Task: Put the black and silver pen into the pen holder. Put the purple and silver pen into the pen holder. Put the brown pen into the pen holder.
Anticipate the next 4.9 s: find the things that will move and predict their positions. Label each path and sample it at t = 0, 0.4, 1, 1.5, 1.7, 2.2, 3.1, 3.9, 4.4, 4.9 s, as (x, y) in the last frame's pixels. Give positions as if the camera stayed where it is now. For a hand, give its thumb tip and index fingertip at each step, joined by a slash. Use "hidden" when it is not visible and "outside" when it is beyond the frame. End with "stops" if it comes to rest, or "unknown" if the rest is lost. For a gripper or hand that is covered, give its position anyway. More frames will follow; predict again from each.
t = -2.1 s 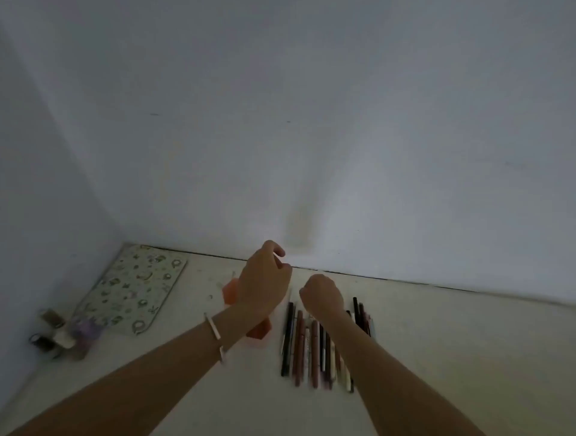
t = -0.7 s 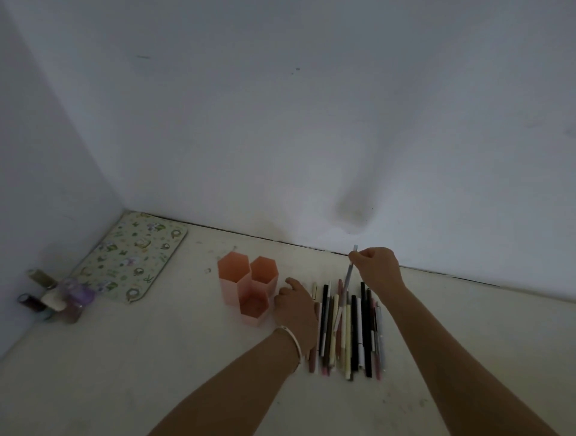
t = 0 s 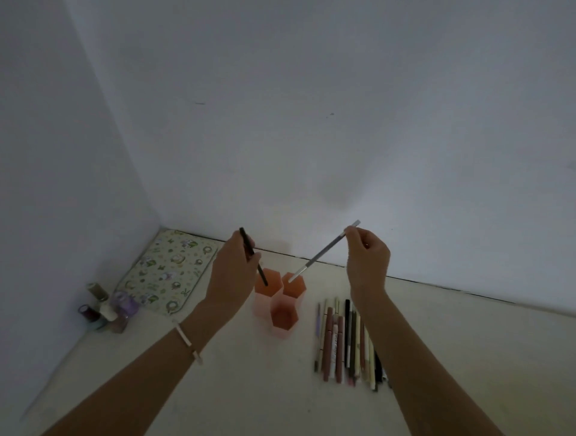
black pen: (254, 257) (274, 280) stops
slim silver pen: (324, 251) (298, 257) (280, 275) stops
purple and silver pen: (318, 337) (318, 337) (322, 356) (326, 370) (327, 329) (270, 254) (253, 259) hidden hidden hidden
cream pen with lettering: (323, 334) hidden hidden hidden hidden (321, 344) (345, 234) (276, 289) stops
brown pen: (328, 344) (328, 344) (328, 344) (328, 344) (328, 344) (328, 344) (328, 344) (328, 344) (315, 328) (269, 267)
brown pen: hidden hidden hidden hidden hidden hidden (314, 342) (314, 342) (314, 342) (320, 359)
left hand: (257, 253)/(253, 247) (245, 256)/(241, 247) (335, 313)/(334, 309) (329, 311)/(324, 303) (344, 278)/(344, 268) (261, 222)/(265, 207) (249, 237)/(252, 223) (267, 349)/(270, 358) (316, 343)/(311, 341) (283, 274)/(283, 275)
right hand: (349, 231)/(341, 237) (314, 240)/(309, 244) (363, 258)/(360, 240) (381, 289)/(378, 272) (363, 284)/(358, 277) (324, 299)/(328, 297) (381, 217)/(386, 205) (316, 261)/(315, 249) (373, 298)/(366, 290) (319, 320)/(321, 315)

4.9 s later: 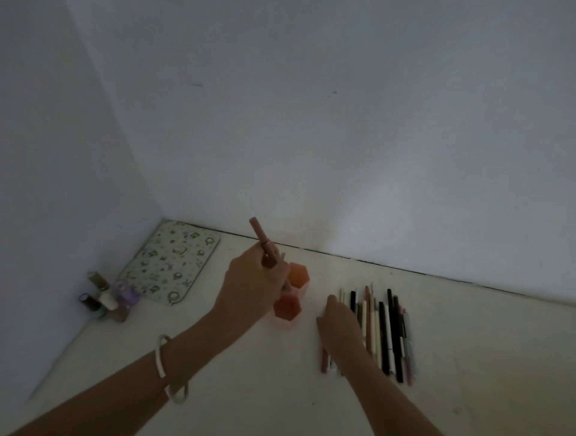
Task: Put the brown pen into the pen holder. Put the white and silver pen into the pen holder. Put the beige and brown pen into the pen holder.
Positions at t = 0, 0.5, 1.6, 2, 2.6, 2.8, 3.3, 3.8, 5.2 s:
brown pen: (269, 252) (232, 246) (261, 274) (261, 274) (261, 274) hidden hidden hidden hidden
brown pen: (325, 351) (317, 335) (277, 292) (264, 278) (264, 278) hidden hidden hidden hidden
slim white pen: hidden hidden hidden (329, 323) (333, 331) (336, 274) (252, 232) (265, 262) (252, 275)
white and silver pen: (336, 346) (336, 346) (336, 346) (336, 346) (336, 346) (336, 346) (331, 334) (312, 247) (264, 281)
beige pen: (341, 325) (341, 325) (341, 325) (341, 325) (341, 325) (341, 325) (341, 325) (341, 325) (328, 344)
left hand: (285, 260)/(284, 262) (245, 253)/(244, 252) (253, 325)/(259, 328) (329, 324)/(328, 323) (328, 322)/(325, 316) (343, 285)/(338, 290) (244, 211)/(248, 224) (267, 254)/(260, 248) (338, 301)/(336, 300)
right hand: (324, 312)/(325, 306) (320, 300)/(324, 289) (289, 256)/(289, 245) (385, 276)/(377, 262) (384, 296)/(378, 286) (367, 300)/(359, 292) (328, 296)/(334, 275) (322, 236)/(327, 215) (395, 293)/(385, 287)

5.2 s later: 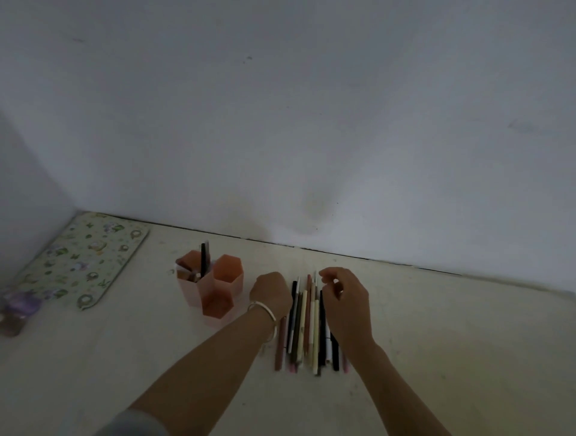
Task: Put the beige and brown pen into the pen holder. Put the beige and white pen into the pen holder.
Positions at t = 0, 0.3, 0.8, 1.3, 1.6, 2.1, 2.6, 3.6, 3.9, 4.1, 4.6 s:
beige pen: (267, 337) (281, 272) (167, 218) (184, 249) (190, 251) (190, 251) (190, 251) (190, 251) (190, 251) hidden hidden
rosy brown pen: (280, 343) (280, 343) (264, 294) (202, 228) (189, 254) hidden hidden hidden hidden hidden hidden
tan pen: hidden hidden (265, 341) (265, 341) (265, 341) (265, 341) (278, 344) (147, 225) (166, 236) (190, 251) (190, 251)
white pen: hidden hidden (281, 333) (281, 333) (281, 333) (281, 333) (281, 333) (272, 270) (257, 208) (243, 224) (208, 256)
left hand: (278, 292)/(277, 291) (291, 238)/(284, 241) (152, 174)/(142, 162) (182, 241)/(179, 226) (114, 215)/(123, 196) (273, 285)/(279, 281) (284, 289)/(284, 287) (133, 170)/(125, 163) (150, 203)/(140, 199) (179, 243)/(176, 228) (121, 220)/(126, 197)
right hand: (329, 282)/(319, 276) (306, 296)/(301, 296) (280, 260)/(282, 255) (246, 205)/(253, 194) (204, 243)/(208, 238) (319, 238)/(310, 226) (341, 281)/(330, 275) (271, 261)/(276, 278) (263, 198)/(265, 192) (247, 214)/(263, 193) (199, 262)/(200, 260)

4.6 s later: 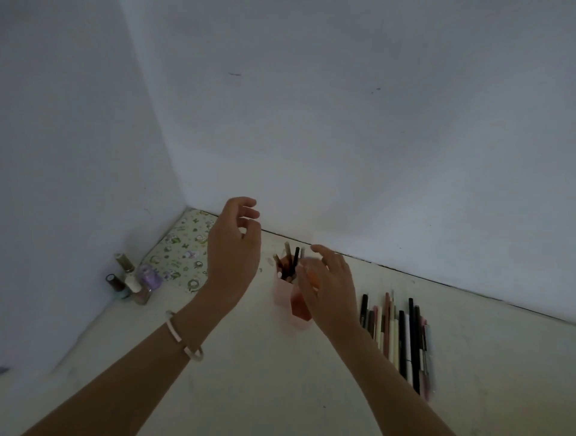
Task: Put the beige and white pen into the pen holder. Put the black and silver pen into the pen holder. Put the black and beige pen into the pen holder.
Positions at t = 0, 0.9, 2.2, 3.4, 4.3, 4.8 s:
white pen: (301, 261) (288, 265) hidden hidden hidden hidden
black pen: (364, 312) (366, 319) (289, 263) (289, 263) hidden hidden
slim silver pen: hidden hidden (338, 245) (292, 265) hidden hidden
dark brown pen: (371, 324) (371, 324) (371, 324) (366, 350) (269, 232) (286, 259)
cream pen: (378, 346) (378, 346) (378, 346) (378, 346) (370, 272) (326, 240)
left hand: (250, 223)/(257, 203) (365, 316)/(360, 310) (275, 243)/(267, 215) (372, 329)/(368, 324) (269, 223)/(261, 198) (282, 241)/(285, 234)
right hand: (302, 267)/(302, 264) (443, 307)/(432, 296) (353, 235)/(370, 218) (448, 309)/(439, 296) (370, 263)/(385, 238) (328, 239)/(347, 209)

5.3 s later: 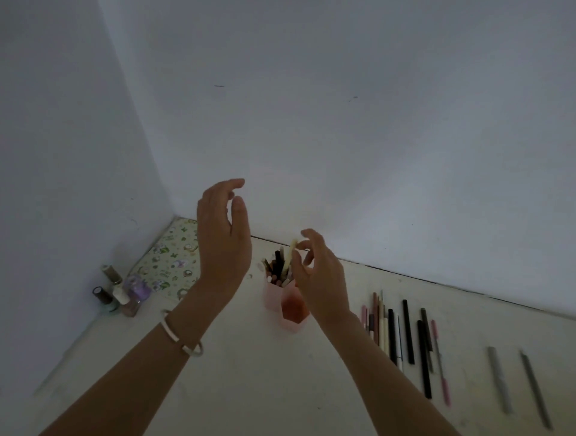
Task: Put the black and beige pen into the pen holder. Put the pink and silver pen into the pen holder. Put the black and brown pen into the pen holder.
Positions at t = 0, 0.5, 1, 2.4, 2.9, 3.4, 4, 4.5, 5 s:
pink and silver pen: (364, 319) (364, 319) (364, 319) (326, 218) (311, 236) hidden hidden hidden hidden
slim gray pen: (370, 349) (370, 349) (370, 349) (365, 352) (367, 265) (348, 254) (322, 282) stops
white pen with black cap: (371, 325) (371, 325) (371, 325) (371, 325) (371, 325) (371, 325) (371, 325) (380, 357) (331, 219)
left hand: (234, 198)/(242, 183) (248, 197)/(252, 180) (358, 315)/(359, 313) (322, 208)/(322, 204) (310, 222)/(308, 234) (296, 230)/(291, 219) (376, 287)/(378, 285) (377, 329)/(375, 325) (326, 207)/(322, 210)
right hand: (296, 252)/(299, 235) (286, 258)/(284, 246) (418, 283)/(417, 261) (360, 319)/(364, 313) (376, 239)/(375, 246) (358, 239)/(368, 225) (415, 251)/(414, 233) (435, 289)/(427, 276) (373, 298)/(377, 306)

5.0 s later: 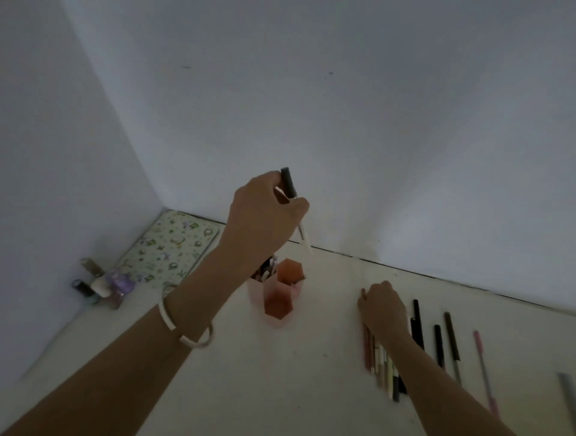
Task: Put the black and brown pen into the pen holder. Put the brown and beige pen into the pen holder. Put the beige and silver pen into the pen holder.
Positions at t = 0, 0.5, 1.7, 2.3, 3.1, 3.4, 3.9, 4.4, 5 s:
white pen with black cap: (296, 209) (292, 231) (303, 260) (303, 260) (303, 260) (303, 260) (303, 260) (303, 260) hidden
reddish brown pencil: (365, 324) (363, 214) (308, 262) (308, 262) (308, 262) (308, 262) (308, 262) (308, 262) hidden
brown pen with pale tip: (368, 351) (368, 351) (363, 345) (324, 238) (291, 257) (280, 259) (280, 259) (280, 259) hidden
beige pen: (377, 335) (377, 335) (377, 335) (375, 331) (343, 226) (312, 250) (304, 264) (304, 264) hidden
white pen with beige ends: (383, 349) (383, 349) (383, 349) (383, 349) (383, 349) (383, 349) (383, 349) (380, 356) (324, 232)
left hand: (301, 196)/(296, 199) (294, 234)/(288, 232) (363, 319)/(357, 313) (332, 223)/(325, 208) (298, 236)/(290, 233) (273, 205)/(276, 195) (383, 284)/(381, 284) (377, 318)/(375, 317) (325, 213)/(320, 222)
right hand: (366, 293)/(370, 302) (389, 193)/(387, 193) (441, 275)/(432, 266) (368, 293)/(379, 300) (386, 200)/(381, 204) (325, 235)/(326, 236) (435, 234)/(431, 220) (454, 294)/(443, 284) (377, 295)/(385, 305)

